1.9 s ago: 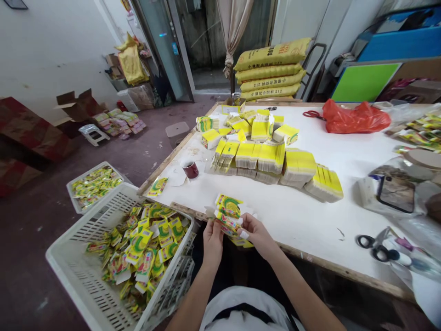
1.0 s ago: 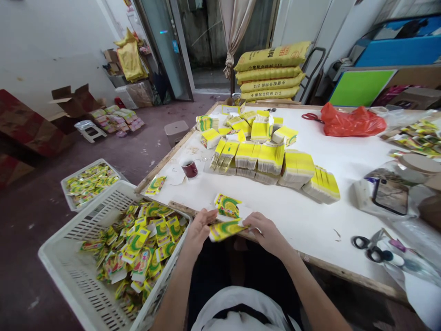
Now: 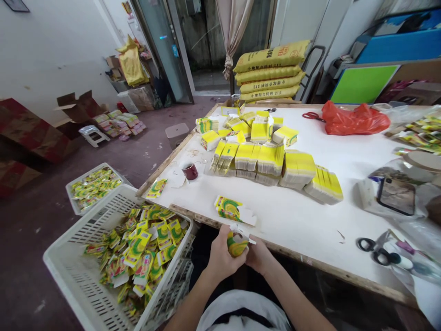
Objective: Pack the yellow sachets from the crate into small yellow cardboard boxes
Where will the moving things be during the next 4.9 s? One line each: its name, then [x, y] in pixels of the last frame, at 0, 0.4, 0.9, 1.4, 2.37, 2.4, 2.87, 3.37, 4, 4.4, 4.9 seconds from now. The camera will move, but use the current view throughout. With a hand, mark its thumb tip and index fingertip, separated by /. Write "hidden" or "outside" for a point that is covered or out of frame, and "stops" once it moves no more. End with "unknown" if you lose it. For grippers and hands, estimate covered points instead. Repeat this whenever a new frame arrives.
small yellow cardboard box: [238, 244] [239, 244] [236, 238] [233, 241] [228, 241] [229, 241] [231, 243] [234, 242] stops
left hand: [244, 251]/[234, 230] [244, 251]/[236, 232] [231, 247]/[233, 230] [233, 250]/[233, 233] [229, 242]/[229, 234] [230, 242]/[229, 234] [233, 244]/[232, 234] [236, 251]/[231, 232] [238, 252]/[232, 233] [238, 252]/[232, 232] [243, 255]/[229, 229]
right hand: [240, 228]/[231, 233] [242, 228]/[231, 224] [239, 235]/[239, 231] [238, 239]/[243, 241] [235, 241]/[238, 240] [235, 241]/[238, 240] [240, 237]/[242, 239] [242, 239]/[240, 234] unknown

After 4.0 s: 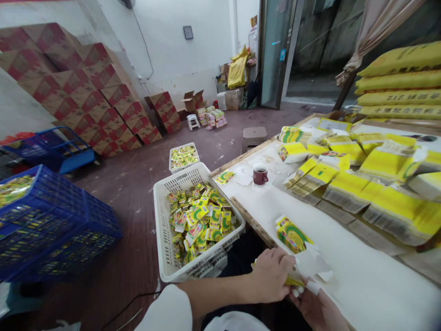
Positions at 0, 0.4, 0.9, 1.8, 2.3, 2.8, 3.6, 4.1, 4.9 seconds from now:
small yellow cardboard box: [292, 276] [292, 275] [293, 274] [294, 284] [294, 285] [296, 288] [293, 272] [293, 273] [300, 274]
left hand: [291, 287]/[292, 262] [291, 287]/[292, 261] [300, 296]/[289, 255] [299, 306]/[295, 266] [301, 307]/[294, 264] [302, 316]/[295, 267] [297, 297]/[290, 261] [295, 296]/[288, 270] [301, 303]/[295, 267]

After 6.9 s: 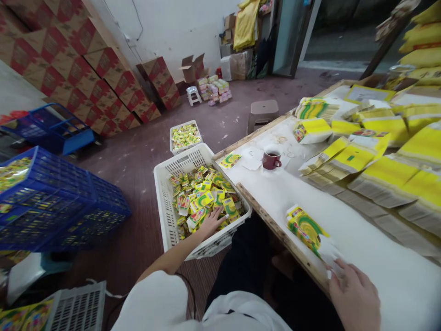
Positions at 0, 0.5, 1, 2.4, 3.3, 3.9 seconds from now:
small yellow cardboard box: [307, 231] [307, 231] [307, 231] [324, 233] [296, 246] [292, 247]
left hand: [220, 229]/[227, 216] [205, 194]/[200, 182] unknown
right hand: [334, 269]/[336, 260] [333, 269]/[335, 260] [336, 269]/[334, 259] [322, 251]/[335, 253] [301, 266]/[302, 263] [296, 266]/[298, 258]

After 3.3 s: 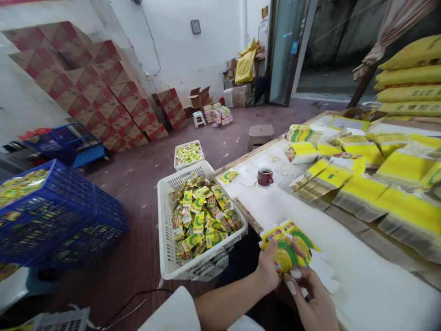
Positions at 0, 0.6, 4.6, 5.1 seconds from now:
small yellow cardboard box: [283, 254] [279, 254] [309, 299] [303, 290]
left hand: [272, 239]/[296, 248] [268, 233]/[284, 249] outside/[314, 290] [303, 313]/[302, 278]

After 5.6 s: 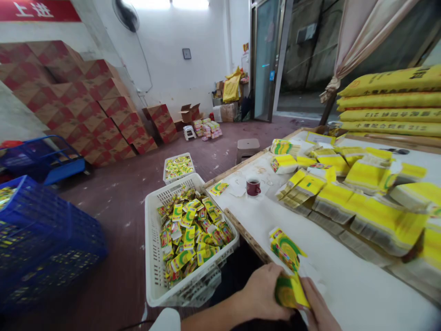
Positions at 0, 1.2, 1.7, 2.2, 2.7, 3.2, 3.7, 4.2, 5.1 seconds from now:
small yellow cardboard box: [287, 249] [287, 249] [287, 249] [287, 249] [287, 249] [290, 243] [265, 256] [284, 265] [279, 273]
left hand: [296, 323]/[288, 282] [247, 251]/[229, 227] [285, 281]/[272, 254] [278, 278]/[268, 257] [281, 277]/[274, 264] [281, 278]/[276, 267] [262, 247]/[277, 256] [278, 255]/[275, 252] [292, 291]/[277, 261]
right hand: [301, 305]/[293, 277] [302, 265]/[305, 260] [302, 263]/[301, 257] [301, 264]/[303, 257] [297, 261]/[305, 257] [298, 262]/[303, 254] [271, 290]/[280, 289] [300, 289]/[299, 282] [295, 294]/[290, 280]

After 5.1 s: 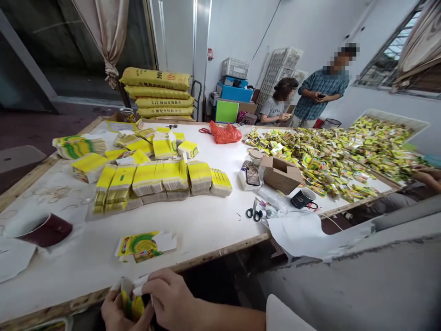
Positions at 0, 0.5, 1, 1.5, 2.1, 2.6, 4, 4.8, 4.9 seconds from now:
small yellow cardboard box: [134, 301] [144, 306] [139, 299] [149, 304] [146, 291] [143, 296] hidden hidden hidden
small yellow cardboard box: [142, 246] [142, 246] [142, 246] [142, 246] [142, 246] [142, 246] [142, 246] outside outside
right hand: [151, 299]/[140, 297] [150, 272]/[151, 274] [158, 269]/[155, 278] [157, 279]/[152, 282] [161, 288]/[144, 273] [164, 291]/[151, 294] [156, 252]/[156, 245] outside outside

